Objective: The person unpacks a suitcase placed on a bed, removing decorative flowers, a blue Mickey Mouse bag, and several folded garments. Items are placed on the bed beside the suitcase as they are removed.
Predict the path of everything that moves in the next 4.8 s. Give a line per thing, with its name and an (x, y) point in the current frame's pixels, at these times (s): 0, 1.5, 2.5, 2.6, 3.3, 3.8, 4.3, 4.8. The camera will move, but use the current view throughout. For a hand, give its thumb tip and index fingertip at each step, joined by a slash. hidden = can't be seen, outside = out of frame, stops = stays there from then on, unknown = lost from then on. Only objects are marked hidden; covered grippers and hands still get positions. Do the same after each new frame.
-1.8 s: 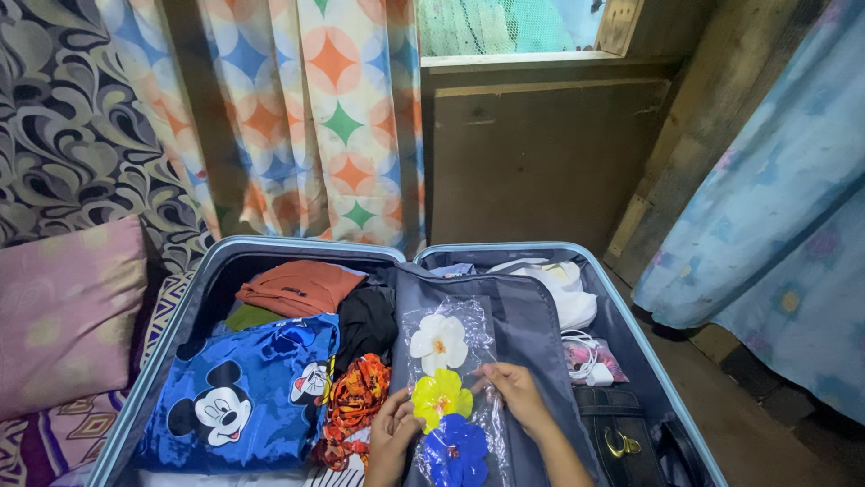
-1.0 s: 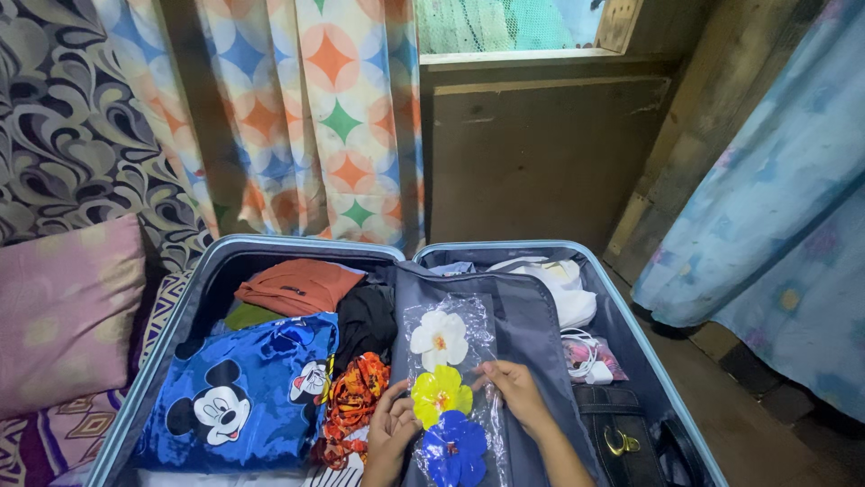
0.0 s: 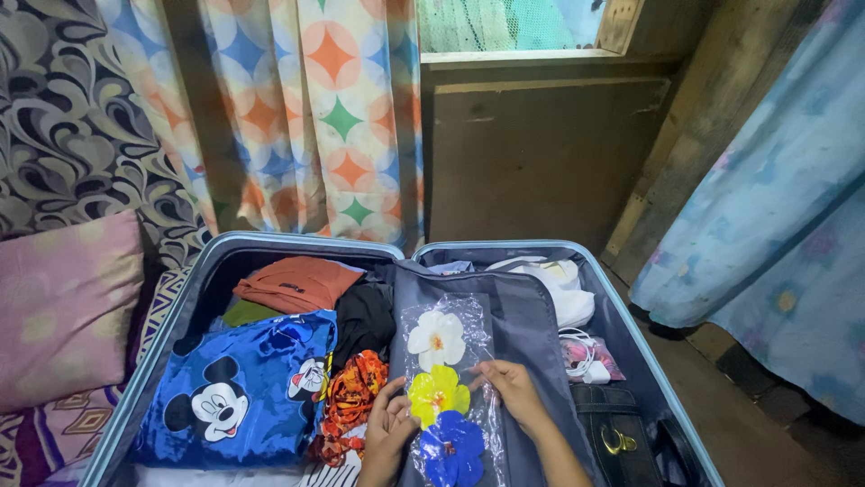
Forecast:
clear packet of white, yellow and blue flowers: (439, 395) (439, 393) (450, 370) (445, 368) stops
left hand: (415, 421)/(404, 380) (416, 413)/(403, 381) (433, 422)/(416, 379) (429, 417)/(411, 376) (436, 421)/(416, 380) (432, 421)/(414, 381) (427, 417)/(414, 384) (426, 410)/(421, 401)
right hand: (484, 365)/(471, 372) (484, 365)/(470, 371) (505, 353)/(486, 355) (494, 358)/(480, 355) (472, 390)/(470, 372) stops

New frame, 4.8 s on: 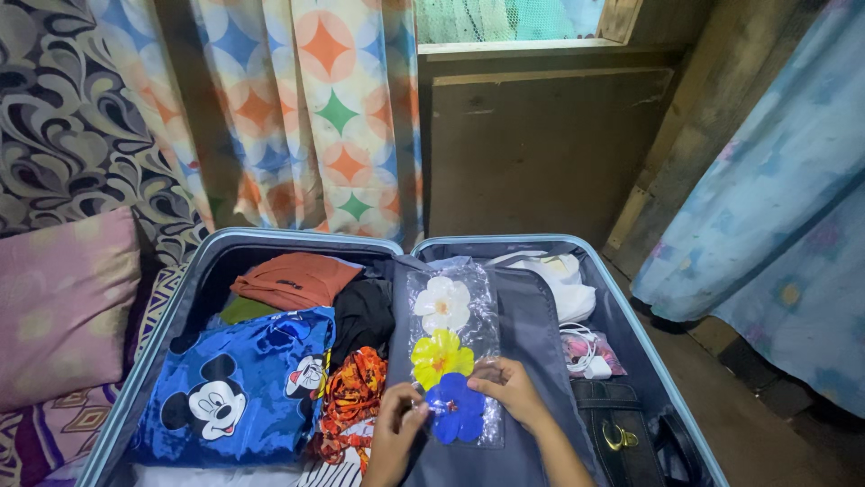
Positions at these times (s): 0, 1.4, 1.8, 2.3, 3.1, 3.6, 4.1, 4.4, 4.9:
left hand: (426, 408)/(420, 398) (439, 421)/(437, 417) (440, 424)/(434, 420) (441, 426)/(432, 419) (426, 409)/(421, 413) (429, 414)/(421, 393) (436, 421)/(419, 384) (433, 412)/(411, 377) (315, 408)/(333, 370)
right hand: (472, 384)/(473, 370) (471, 385)/(470, 370) (471, 385)/(470, 370) (472, 384)/(470, 370) (471, 384)/(471, 370) (470, 382)/(470, 369) (486, 359)/(494, 325) (481, 366)/(502, 326) (458, 372)/(478, 330)

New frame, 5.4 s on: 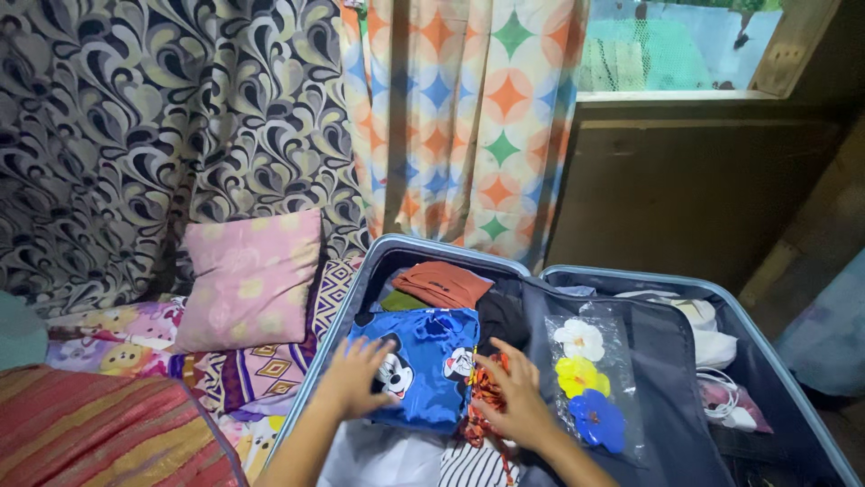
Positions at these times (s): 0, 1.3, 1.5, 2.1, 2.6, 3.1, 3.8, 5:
blue Mickey Mouse clothes bundle: (415, 365) (411, 347) (412, 338) (409, 329) (407, 338) (406, 340) (412, 318) (413, 334)
left hand: (392, 405)/(388, 343) (391, 403)/(393, 338) (403, 403)/(413, 367) (405, 423)/(411, 404) (412, 458)/(409, 452) (409, 461)/(406, 457) (409, 463)/(404, 457) (411, 455)/(410, 448)
right hand: (475, 405)/(476, 357) (432, 410)/(393, 367) (432, 403)/(403, 355) (439, 365)/(420, 333) (418, 392)/(399, 356) (438, 404)/(399, 366) (432, 373)/(424, 309) (433, 393)/(411, 335)

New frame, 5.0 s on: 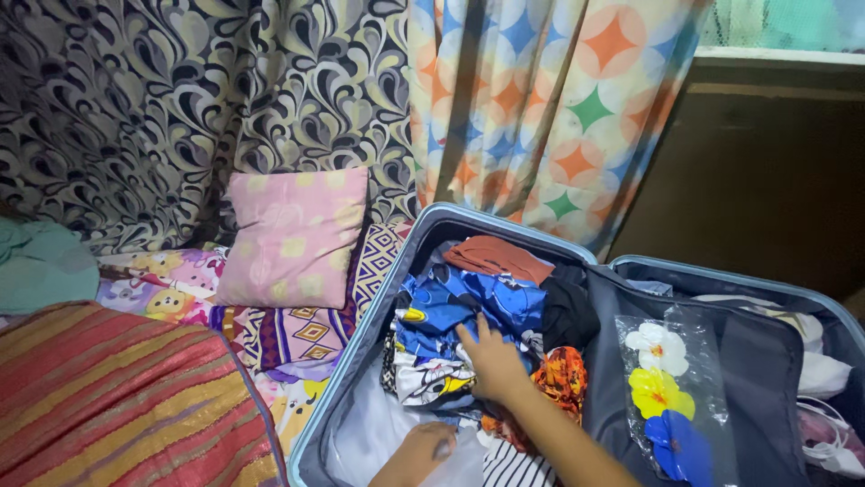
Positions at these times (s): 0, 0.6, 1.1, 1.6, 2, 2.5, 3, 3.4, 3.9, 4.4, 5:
blue Mickey Mouse clothes bundle: (462, 325) (468, 334) (456, 332) (440, 341) (465, 343) (523, 376) (616, 398) (799, 449) outside outside outside
left hand: (451, 452)/(450, 444) (442, 349)/(451, 361) (435, 344)/(441, 349) (411, 346)/(405, 333) (418, 340)/(440, 344) (473, 357)/(500, 369) (543, 367)/(575, 388) (673, 391)/(715, 430) outside outside (827, 390)/outside
right hand: (480, 391)/(461, 327) (464, 386)/(454, 361) (438, 378)/(450, 338) (473, 337)/(490, 305) (534, 335)/(506, 347) (574, 392)/(548, 392) (652, 417)/(626, 416) (820, 449)/(793, 441) outside outside outside

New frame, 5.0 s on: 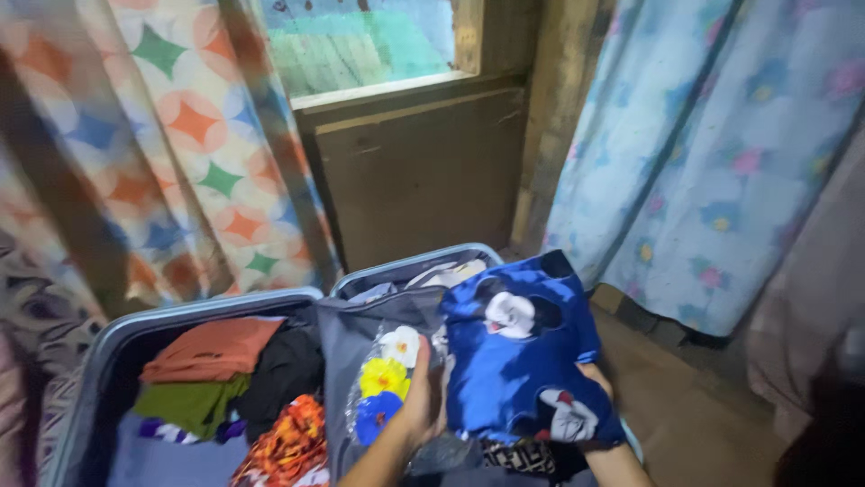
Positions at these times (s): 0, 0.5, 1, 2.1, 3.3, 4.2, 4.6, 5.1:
blue Mickey Mouse clothes bundle: (524, 358) (278, 429) outside outside outside stops
orange patterned garment: (288, 444) (288, 444) (288, 444) (288, 444) (288, 444) (288, 444) (288, 444) (256, 483)
left hand: (437, 345)/(473, 369) (249, 444)/(291, 442) outside outside outside outside outside outside
right hand: (559, 363)/(543, 361) (371, 400)/(361, 407) outside outside outside outside/(224, 469) outside outside

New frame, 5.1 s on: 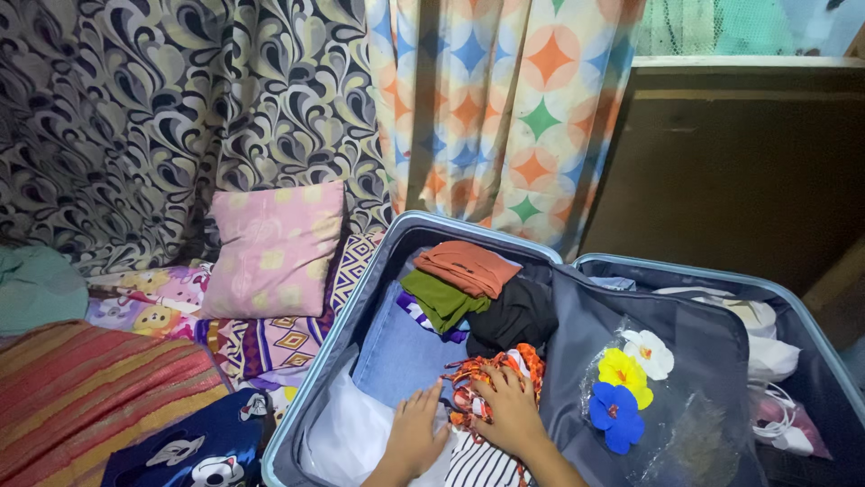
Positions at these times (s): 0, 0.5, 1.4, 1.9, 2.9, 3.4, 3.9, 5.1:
orange patterned garment: (499, 383) (496, 386) (496, 387) (502, 386) (499, 411) (462, 381) (420, 387) (237, 420)
left hand: (447, 429)/(435, 381) (445, 429)/(433, 390) (456, 445)/(438, 380) (488, 446)/(452, 365) (468, 407)/(472, 375) (428, 386)/(426, 364) (390, 391)/(395, 370) (214, 439)/(234, 414)
right hand: (474, 424)/(472, 382) (490, 399)/(485, 379) (494, 412)/(489, 370) (520, 379)/(519, 361) (523, 365)/(501, 366) (535, 363)/(503, 369) (525, 370)/(495, 371) (361, 418)/(362, 378)

